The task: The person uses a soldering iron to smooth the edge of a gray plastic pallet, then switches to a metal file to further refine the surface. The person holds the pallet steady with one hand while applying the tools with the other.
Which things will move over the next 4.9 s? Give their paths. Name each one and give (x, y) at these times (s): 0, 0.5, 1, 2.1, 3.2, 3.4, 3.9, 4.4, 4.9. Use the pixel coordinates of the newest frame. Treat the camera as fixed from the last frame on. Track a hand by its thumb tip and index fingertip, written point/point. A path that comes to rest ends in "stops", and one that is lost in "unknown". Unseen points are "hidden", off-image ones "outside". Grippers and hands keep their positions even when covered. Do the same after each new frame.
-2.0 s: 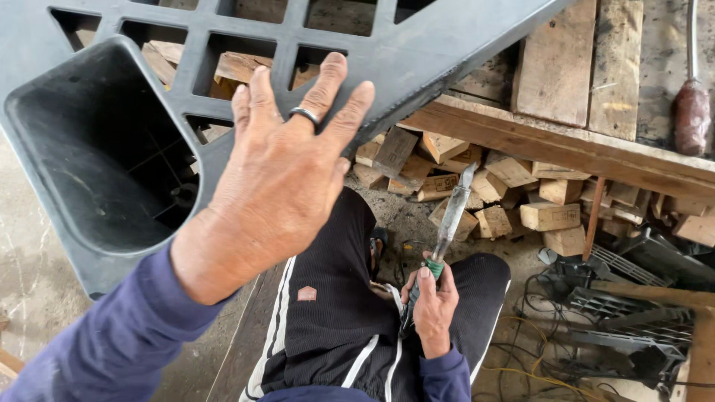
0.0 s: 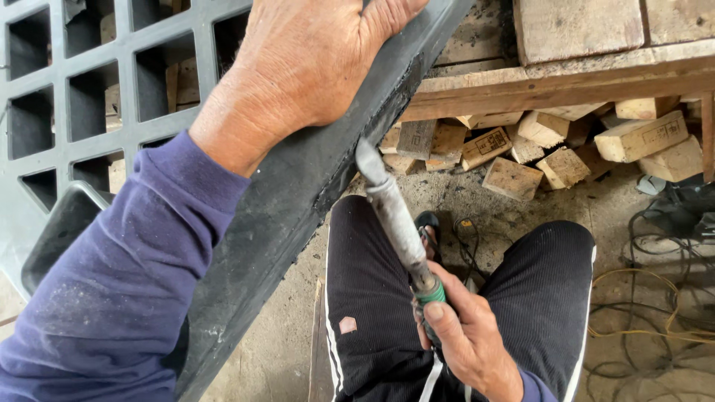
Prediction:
soldering iron with green handle: (407, 243) (410, 242) (422, 249) (410, 268) (426, 242) (456, 228) (442, 267) (456, 258) (480, 236)
gray plastic pallet: hidden hidden (173, 125) (173, 126) (189, 129) (192, 130) (184, 138) (175, 142) (173, 141)
right hand: (432, 302)/(416, 264) (429, 306)/(416, 266) (439, 307)/(431, 266) (434, 326)/(427, 283) (441, 302)/(437, 259) (471, 298)/(471, 253) (503, 324)/(492, 264) (512, 320)/(505, 261) (522, 329)/(520, 261)

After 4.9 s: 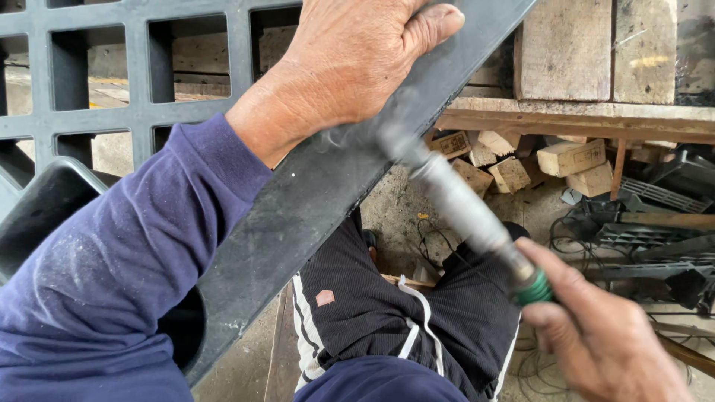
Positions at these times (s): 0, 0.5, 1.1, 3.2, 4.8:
soldering iron with green handle: (485, 232) (449, 236) (407, 242) (493, 255) (475, 258)
left hand: (447, 26)/(437, 22) (447, 12)/(438, 17) (446, 12)/(434, 22) (471, 15)/(461, 8) unknown
right hand: (520, 317)/(519, 257) (467, 303)/(465, 259) (421, 299)/(413, 255) (563, 336)/(560, 272) (528, 332)/(522, 271)

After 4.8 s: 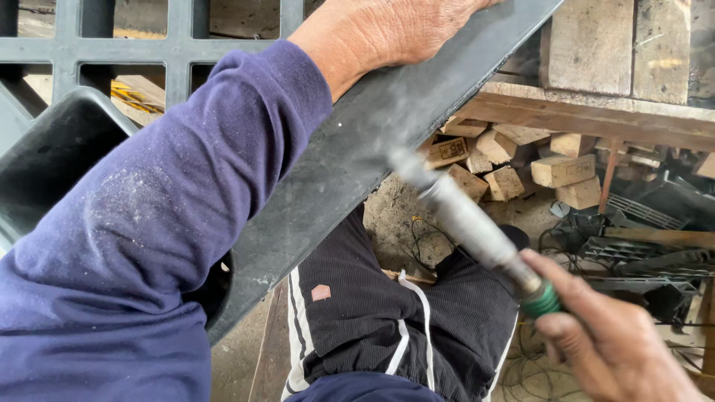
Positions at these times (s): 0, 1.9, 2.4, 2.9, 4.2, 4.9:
soldering iron with green handle: (489, 246) (422, 231) (418, 232) (408, 249) (405, 236) (397, 249)
gray plastic pallet: hidden hidden hidden (267, 49) (267, 32) (273, 37)
right hand: (541, 316)/(534, 259) (427, 275)/(422, 236) (430, 279)/(417, 243) (424, 288)/(414, 252) (414, 284)/(408, 244) (411, 286)/(401, 247)

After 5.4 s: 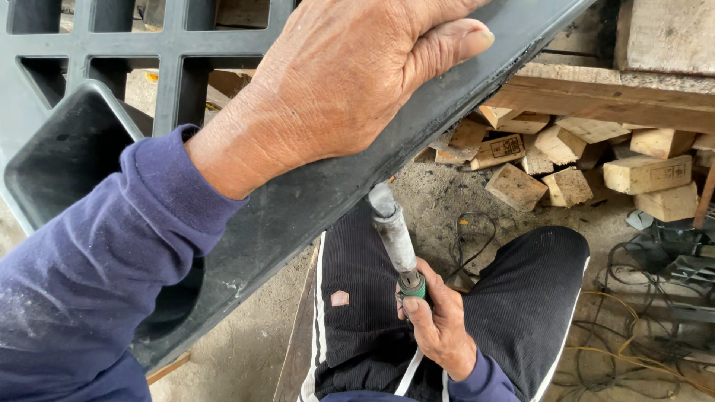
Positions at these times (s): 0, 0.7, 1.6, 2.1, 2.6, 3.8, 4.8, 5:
soldering iron with green handle: (402, 257) (417, 240) (410, 241) (407, 248) (403, 252) (424, 228) (421, 218) (425, 215)
gray plastic pallet: (229, 47) (233, 51) (210, 41) (217, 46) (220, 44) (225, 39) (244, 59) (246, 65)
left hand: (473, 43)/(471, 11) (468, 40)/(449, 37) (466, 41)/(446, 36) (465, 40)/(456, 23) (466, 42)/(439, 40) (448, 29)/(421, 31) (439, 46)/(434, 15) (432, 54)/outside
right hand: (409, 298)/(408, 258) (421, 290)/(421, 249) (414, 286)/(417, 246) (413, 291)/(411, 249) (410, 300)/(409, 259) (426, 277)/(424, 240) (424, 267)/(424, 229) (428, 263)/(429, 227)

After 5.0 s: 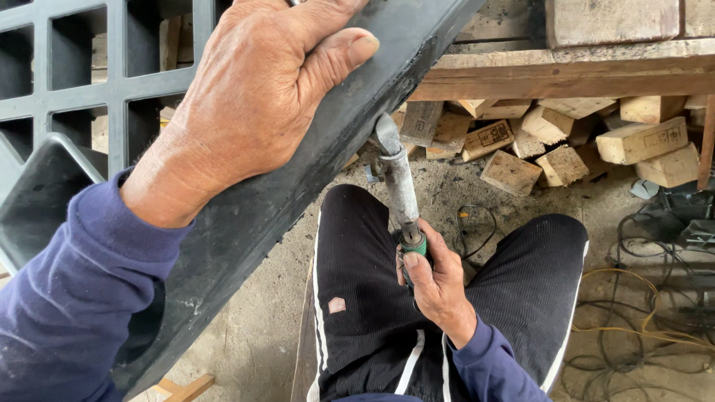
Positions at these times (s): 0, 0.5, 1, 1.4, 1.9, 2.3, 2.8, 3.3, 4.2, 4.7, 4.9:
soldering iron with green handle: (406, 208) (414, 198) (426, 187) (423, 197) (439, 193) (464, 191) (477, 203) (446, 214) (410, 213) stops
gray plastic pallet: (173, 85) (178, 87) (174, 90) (174, 88) (173, 88) (175, 90) (186, 91) (188, 90) (202, 87) stops
left hand: (359, 52)/outside (360, 57)/outside (355, 53)/outside (347, 65)/outside (352, 66)/outside (352, 76)/(358, 2) (354, 84)/(362, 9) (360, 87)/(367, 13) (360, 73)/(364, 4) stops
right hand: (412, 256)/(411, 219) (417, 247)/(421, 209) (435, 245)/(431, 208) (437, 252)/(427, 215) (457, 253)/(447, 212) (485, 256)/(482, 214) (517, 270)/(515, 215) (468, 270)/(469, 227) (421, 263)/(417, 230) stops

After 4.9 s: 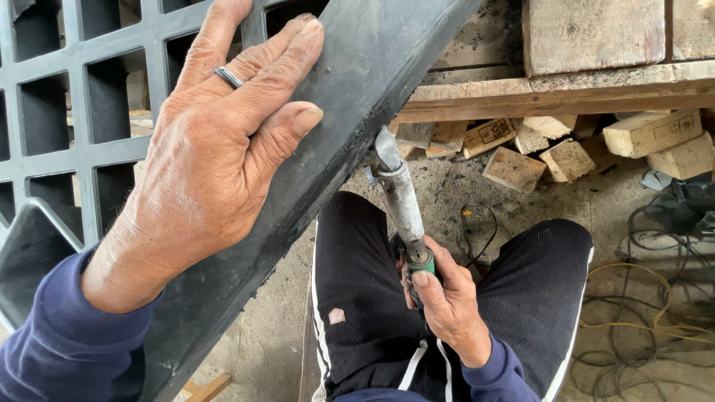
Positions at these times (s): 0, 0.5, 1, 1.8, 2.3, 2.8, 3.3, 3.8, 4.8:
soldering iron with green handle: (408, 221) (408, 220) (409, 220) (403, 223) (407, 222) (405, 224) (410, 216) (409, 216) (509, 198)
gray plastic pallet: (140, 148) (136, 150) (138, 147) (133, 149) (132, 148) (124, 153) (124, 152) (104, 162) (112, 173)
left hand: (313, 116)/(314, 35) (311, 115)/(313, 36) (312, 116)/(313, 39) (311, 117)/(315, 39) (312, 118)/(314, 38) (312, 118)/(314, 38) (311, 117)/(310, 39) (299, 125)/(298, 46) (259, 135)/(242, 66)
right hand: (421, 275)/(415, 237) (424, 275)/(411, 236) (424, 274)/(417, 234) (421, 279)/(421, 235) (418, 276)/(419, 235) (421, 279)/(417, 238) (422, 277)/(419, 234) (422, 278)/(418, 238) (540, 295)/(548, 236)

